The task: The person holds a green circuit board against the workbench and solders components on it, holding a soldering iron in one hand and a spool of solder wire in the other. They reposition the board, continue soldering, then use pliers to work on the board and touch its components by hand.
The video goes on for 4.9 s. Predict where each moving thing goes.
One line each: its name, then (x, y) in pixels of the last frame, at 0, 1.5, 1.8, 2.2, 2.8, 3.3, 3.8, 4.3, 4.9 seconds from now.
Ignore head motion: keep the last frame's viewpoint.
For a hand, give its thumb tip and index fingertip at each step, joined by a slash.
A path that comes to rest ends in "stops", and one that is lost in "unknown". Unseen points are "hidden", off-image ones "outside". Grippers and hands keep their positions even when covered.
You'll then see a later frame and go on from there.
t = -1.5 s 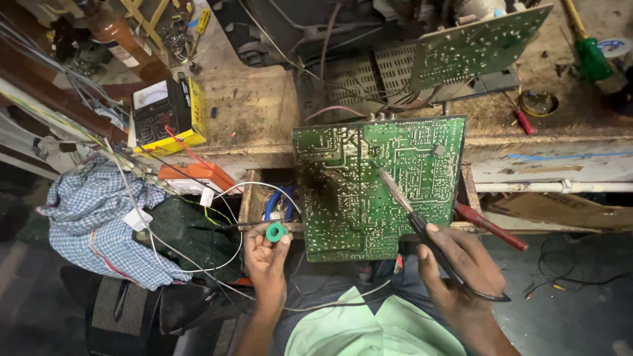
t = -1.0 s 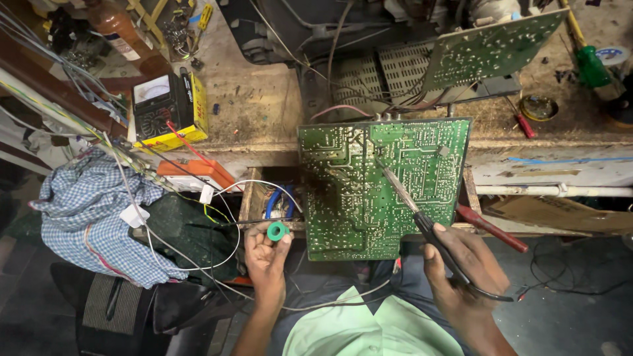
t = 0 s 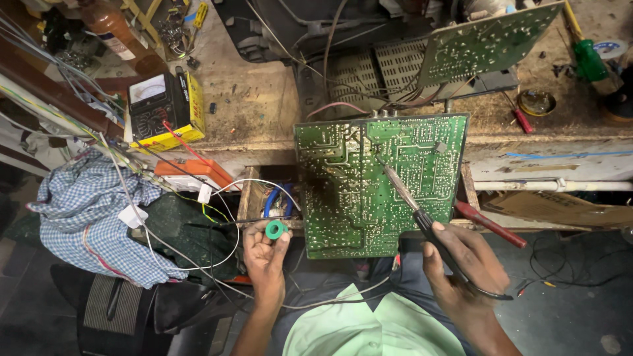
black-handled soldering iron: (428, 225) (423, 226) (424, 225) (448, 228) (455, 215) (462, 199) (462, 202) (461, 202) (454, 203)
green spool of solder wire: (276, 229) (275, 230) (274, 230) (267, 234) (332, 240) (271, 207) (275, 208) (271, 209) (269, 210)
left hand: (285, 236)/(270, 223) (285, 236)/(269, 223) (284, 236)/(267, 223) (276, 239)/(262, 225) (342, 252)/(325, 225) (280, 213)/(260, 198) (282, 214)/(266, 200) (278, 215)/(262, 200) (276, 216)/(259, 201)
right hand: (428, 243)/(438, 225) (425, 246)/(434, 226) (426, 245)/(437, 226) (454, 252)/(466, 232) (477, 251)/(476, 215) (495, 217)/(479, 197) (496, 219)/(480, 198) (495, 220)/(479, 198) (486, 222)/(475, 202)

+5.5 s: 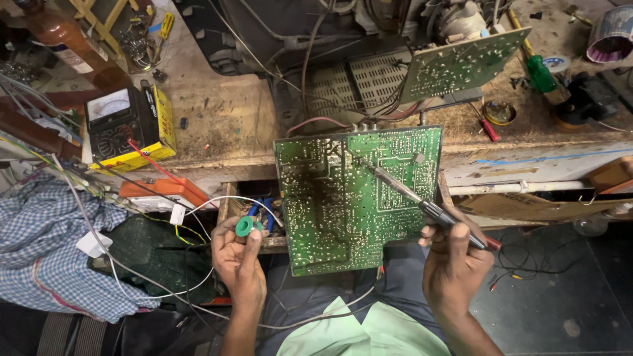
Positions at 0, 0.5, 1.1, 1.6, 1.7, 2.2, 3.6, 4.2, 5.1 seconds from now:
black-handled soldering iron: (429, 208) (429, 207) (427, 206) (423, 213) (423, 212) (422, 214) (428, 231) (411, 232) (398, 233)
green spool of solder wire: (247, 226) (246, 226) (247, 227) (246, 226) (245, 226) (241, 227) (274, 230) (290, 222) (298, 218)
left hand: (255, 232)/(236, 218) (254, 233)/(237, 218) (254, 231)/(237, 218) (253, 231)/(235, 217) (253, 232)/(235, 217) (247, 232)/(230, 218) (288, 242)/(264, 224) (298, 232)/(278, 216) (306, 228)/(287, 213)
right hand: (462, 229)/(450, 207) (464, 228)/(451, 207) (462, 226)/(448, 205) (447, 236)/(442, 212) (449, 235)/(444, 212) (450, 244)/(441, 213) (461, 249)/(449, 231) (440, 246)/(430, 225) (426, 248)/(416, 226)

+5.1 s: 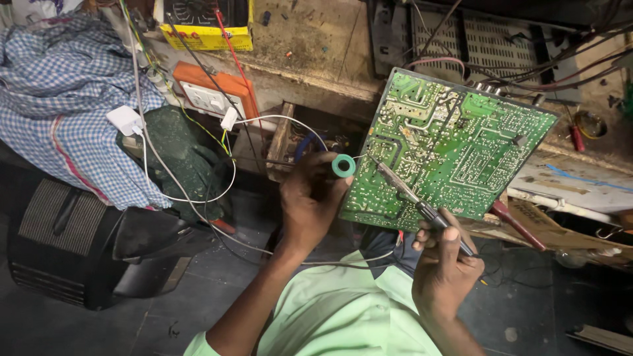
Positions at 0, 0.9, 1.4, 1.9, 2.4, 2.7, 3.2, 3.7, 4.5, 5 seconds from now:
black-handled soldering iron: (426, 211) (413, 216) (404, 220) (404, 222) (401, 222) stops
right hand: (453, 232)/(444, 210) (432, 235)/(418, 225) (420, 241)/(408, 236) (416, 242)/(401, 236) (411, 244)/(396, 243) (411, 243)/(396, 246) (412, 245)/(396, 246) stops

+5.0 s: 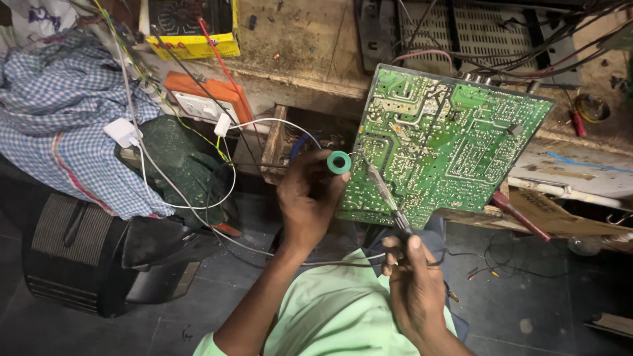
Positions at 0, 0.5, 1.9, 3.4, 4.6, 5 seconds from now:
black-handled soldering iron: (400, 220) (456, 202) (449, 176) (434, 220) (602, 174) (601, 171)
green spool of solder wire: (338, 162) (342, 156) (343, 154) (404, 247) (317, 184) (313, 181)
left hand: (343, 175)/(328, 152) (347, 170)/(333, 148) (348, 167)/(333, 144) (402, 266)/(403, 239) (323, 198)/(316, 163) (321, 194)/(309, 158)
right hand: (418, 242)/(399, 240) (481, 225)/(466, 214) (472, 189)/(467, 180) (419, 251)/(440, 234) (623, 186)/(619, 187) (625, 184)/(622, 185)

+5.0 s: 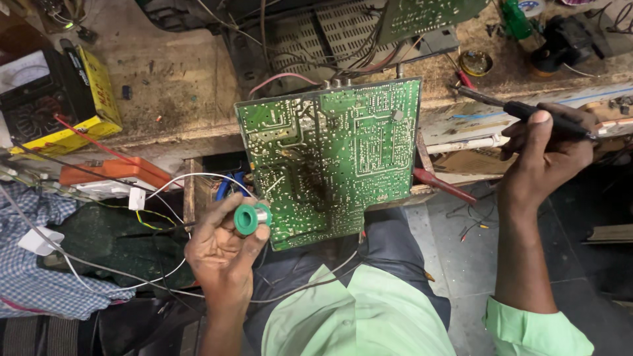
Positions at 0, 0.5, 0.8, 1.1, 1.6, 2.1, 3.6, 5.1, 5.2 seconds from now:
black-handled soldering iron: (518, 110) (524, 111) (520, 117) (412, 131) (383, 130) (381, 131) (378, 136) (374, 146) (372, 146)
green spool of solder wire: (251, 219) (244, 207) (256, 182) (262, 172) (270, 170) (269, 170) (263, 171) (258, 171) (258, 171)
left hand: (264, 228)/(239, 198) (258, 214)/(239, 192) (266, 194)/(248, 170) (277, 184)/(257, 166) (284, 178)/(264, 161) (283, 179)/(263, 161) (277, 180)/(260, 163) (271, 181)/(253, 163) (271, 181)/(254, 163)
right hand: (541, 115)/(541, 117) (557, 121)/(552, 122) (561, 132)/(541, 142) (449, 130)/(438, 133) (414, 127)/(406, 121) (411, 127)/(403, 119) (406, 136)/(399, 126) (401, 148)/(395, 136) (401, 147)/(394, 136)

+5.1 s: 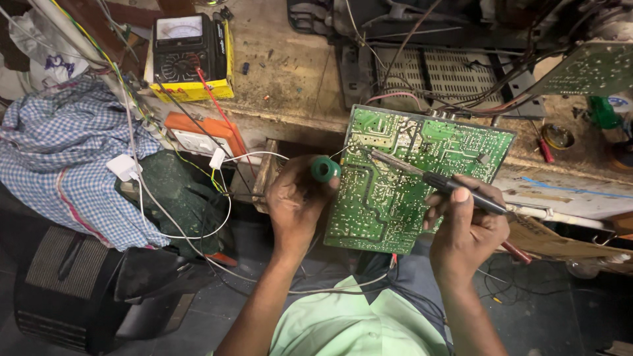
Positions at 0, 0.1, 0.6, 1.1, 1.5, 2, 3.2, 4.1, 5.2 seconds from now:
black-handled soldering iron: (436, 181) (434, 181) (442, 171) (440, 168) (438, 174) (436, 176) (431, 181) (422, 189) (449, 206)
green spool of solder wire: (324, 169) (324, 169) (332, 166) (333, 165) (334, 165) (335, 164) (335, 163) (296, 197) (290, 201)
left hand: (334, 181)/(323, 161) (333, 181)/(323, 161) (340, 178)/(329, 159) (344, 178)/(330, 158) (344, 178)/(330, 158) (344, 176)/(331, 156) (342, 175)/(332, 154) (305, 208)/(296, 189) (301, 210)/(293, 191)
right hand: (464, 190)/(458, 178) (464, 190)/(458, 179) (472, 178)/(465, 167) (471, 175)/(463, 166) (468, 180)/(461, 173) (464, 183)/(456, 177) (455, 190)/(451, 182) (442, 200)/(443, 189) (472, 223)/(471, 213)

